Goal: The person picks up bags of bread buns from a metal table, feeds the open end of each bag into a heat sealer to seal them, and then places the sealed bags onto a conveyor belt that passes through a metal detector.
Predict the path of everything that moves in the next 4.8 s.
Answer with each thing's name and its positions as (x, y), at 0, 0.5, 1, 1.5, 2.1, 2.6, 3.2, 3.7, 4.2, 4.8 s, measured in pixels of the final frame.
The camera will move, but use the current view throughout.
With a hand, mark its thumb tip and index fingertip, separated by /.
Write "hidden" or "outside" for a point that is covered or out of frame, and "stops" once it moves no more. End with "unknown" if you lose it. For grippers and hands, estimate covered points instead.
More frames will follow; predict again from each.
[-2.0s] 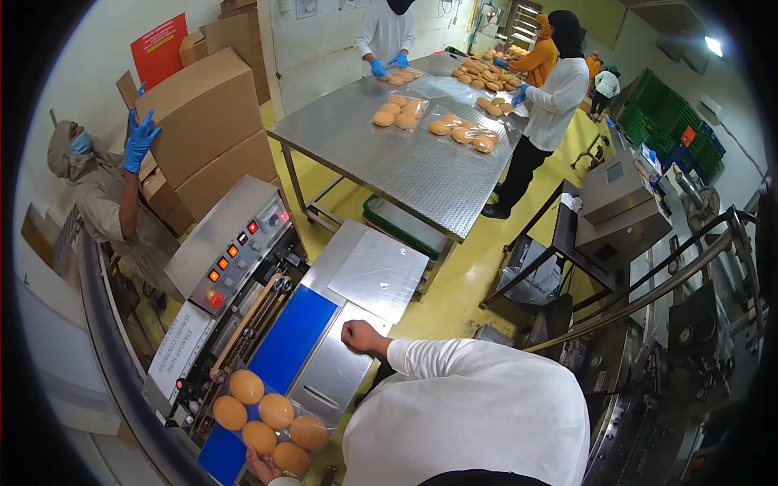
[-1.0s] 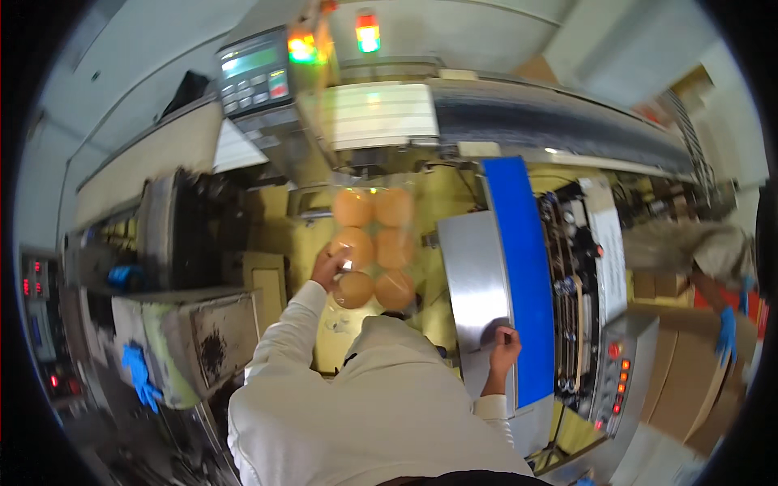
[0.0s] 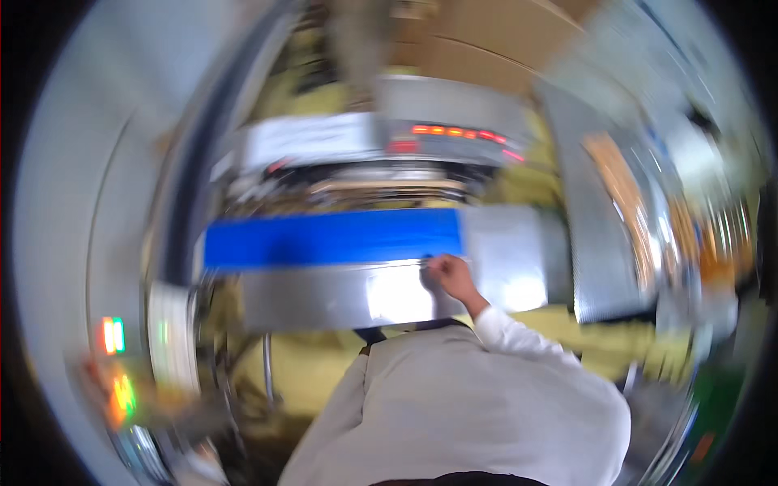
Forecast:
clear bag of buns: (643, 212) (643, 212) (643, 212) (622, 232) (603, 244) (603, 274) (621, 218) (626, 234) (633, 216) (633, 216)
clear bag of six buns: hidden (615, 175) (615, 175) (615, 175) (615, 175) (615, 175) (615, 175) (615, 175) (576, 215) (588, 242)
left hand: (359, 338)/(359, 337) (467, 329)/(462, 329) (570, 252)/(561, 245) (566, 256)/(558, 259) (558, 269)/(556, 269) (576, 244)/(576, 244) (599, 200)/(602, 189) (590, 238)/(589, 224) (582, 272)/(578, 263) (571, 272)/(565, 275)
right hand: (442, 270)/(441, 269) (614, 244)/(620, 243) (605, 253)/(613, 249) (588, 225)/(591, 217) (582, 242)/(583, 235) (584, 259)/(582, 250) (649, 220)/(647, 223) (657, 213)/(659, 217) (561, 211)/(559, 210) (575, 213)/(573, 215)

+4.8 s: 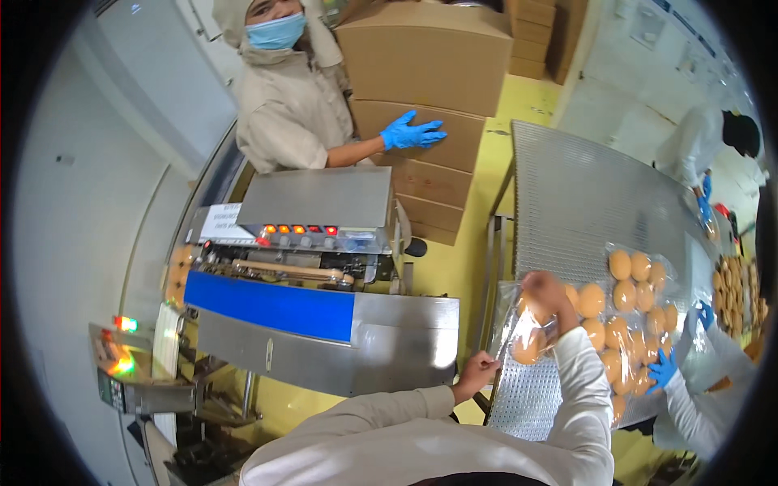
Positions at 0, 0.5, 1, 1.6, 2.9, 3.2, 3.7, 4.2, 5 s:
clear bag of six buns: (553, 321) (414, 361) (413, 354) (412, 352) (339, 338) (320, 330) (296, 321) (265, 314) (254, 318)
left hand: (501, 364)/(493, 366) (368, 303)/(364, 300) (369, 293)/(370, 294) (375, 285)/(375, 291) (305, 307)/(297, 299) (292, 328)/(283, 322) (263, 317)/(263, 318) (235, 309)/(240, 309) (227, 324)/(233, 320)
right hand: (523, 286)/(524, 288) (455, 295)/(452, 294) (453, 289)/(449, 290) (465, 291)/(462, 291) (379, 294)/(385, 290) (344, 338)/(353, 331) (349, 342)/(353, 345) (350, 341)/(353, 343) (343, 334)/(342, 336)

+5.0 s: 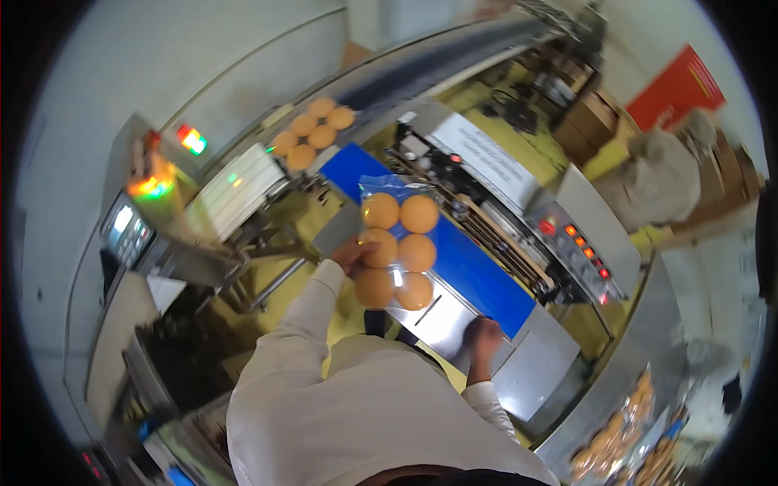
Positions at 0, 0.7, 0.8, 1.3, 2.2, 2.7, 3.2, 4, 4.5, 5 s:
clear bag of six buns: (312, 131) (312, 131) (312, 131) (323, 132) (414, 66) stops
clear bag of six buns: (396, 248) (185, 348) (158, 326) hidden hidden hidden (236, 212) (383, 82) stops
left hand: (379, 244)/(376, 237) (183, 342)/(174, 350) (148, 320)/(148, 328) (244, 336)/(238, 336) (198, 330)/(199, 333) (209, 328)/(207, 332) (254, 334)/(244, 333) (276, 306)/(274, 309) (353, 338)/(354, 334) (520, 413)/(517, 409)
right hand: (486, 319)/(483, 320) (352, 242)/(352, 247) (322, 225)/(323, 230) (295, 161)/(294, 143) (274, 174)/(274, 169) (275, 182)/(275, 177) (262, 177)/(265, 176) (342, 191)/(339, 191) (503, 367)/(506, 365) (604, 443)/(609, 446)

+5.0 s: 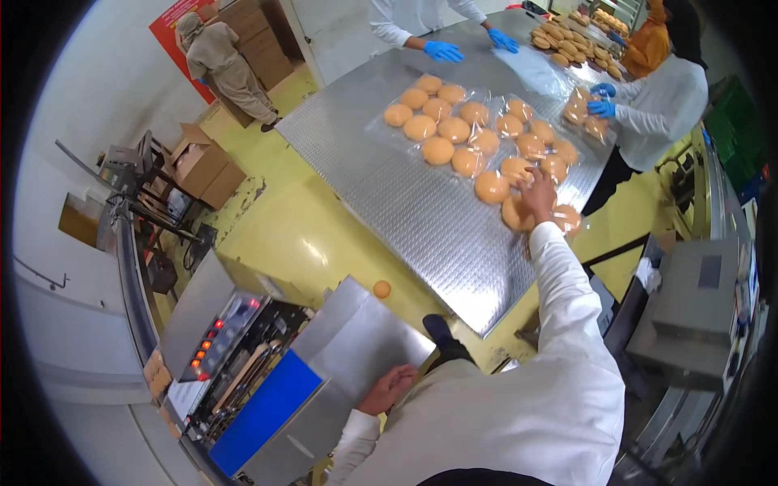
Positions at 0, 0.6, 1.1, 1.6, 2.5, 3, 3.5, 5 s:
clear bag of six buns: (526, 199) (492, 239) (461, 261) (346, 361) (338, 345) (320, 365) (301, 390) (266, 440)
left hand: (409, 378)/(413, 368) (420, 267)/(421, 275) (412, 281)/(404, 286) (313, 350)/(313, 351) (307, 335)/(317, 337) (288, 356)/(294, 357) (270, 381)/(272, 382) (247, 445)/(253, 440)
right hand: (519, 182)/(527, 170) (468, 239)/(472, 213) (431, 208)/(431, 209) (338, 281)/(338, 280) (350, 259)/(351, 262) (322, 281)/(323, 284) (301, 314)/(301, 313) (343, 388)/(332, 384)

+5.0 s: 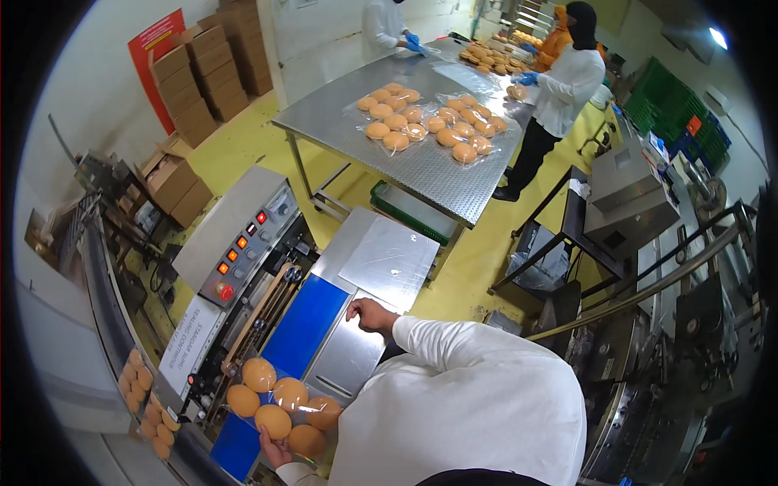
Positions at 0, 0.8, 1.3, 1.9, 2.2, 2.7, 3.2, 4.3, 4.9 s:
clear bag of buns: (394, 128) (394, 128) (394, 128) (394, 128) (394, 128) (394, 128) (383, 168) (448, 197) (450, 203)
clear bag of six buns: (284, 408) (282, 438) outside outside hidden hidden hidden hidden hidden
left hand: (260, 424)/(265, 421) (282, 453)/(275, 451) outside outside (396, 376)/(402, 378) (420, 213)/(416, 216) (396, 181)/(380, 182) (453, 175)/(441, 154) (457, 147)/(452, 135)
right hand: (363, 319)/(351, 317) (339, 341)/(336, 339) (311, 378)/(306, 378) (335, 342)/(327, 341) (380, 236)/(380, 236) (432, 129)/(434, 122) (409, 142)/(412, 134) (479, 147)/(479, 145) (517, 132)/(508, 132)

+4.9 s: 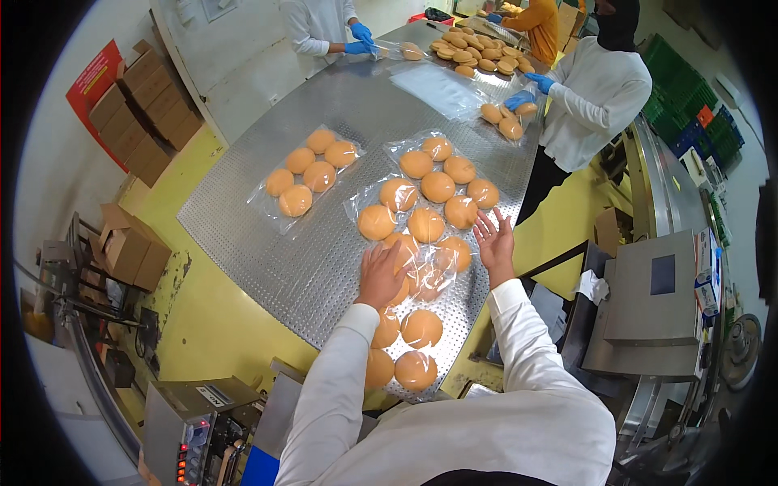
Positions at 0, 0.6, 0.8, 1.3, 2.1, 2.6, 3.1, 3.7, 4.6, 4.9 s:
clear bag of buns: (401, 333) (397, 333) (395, 335) (394, 336) (394, 336) (393, 336) (392, 337) (390, 337) (382, 336) (363, 334)
single round bun: hidden hidden hidden hidden hidden hidden (446, 75) (474, 204) (388, 284) (360, 289)
left hand: (404, 269)/(396, 246) (391, 270)/(394, 264) (392, 265)/(393, 262) (395, 267)/(387, 264) (385, 260)/(382, 261) (384, 262)/(381, 260) (381, 260)/(378, 258) (389, 262)/(388, 259) (356, 269)/(353, 263) (310, 281)/(295, 272)
right hand: (508, 217)/(494, 209) (515, 201)/(497, 187) (513, 188)/(495, 172) (494, 232)/(478, 231) (485, 228)/(473, 229) (479, 130)/(484, 117) (488, 208)/(485, 214) (473, 211)/(489, 208) (381, 268)/(373, 263) (347, 275)/(345, 271)

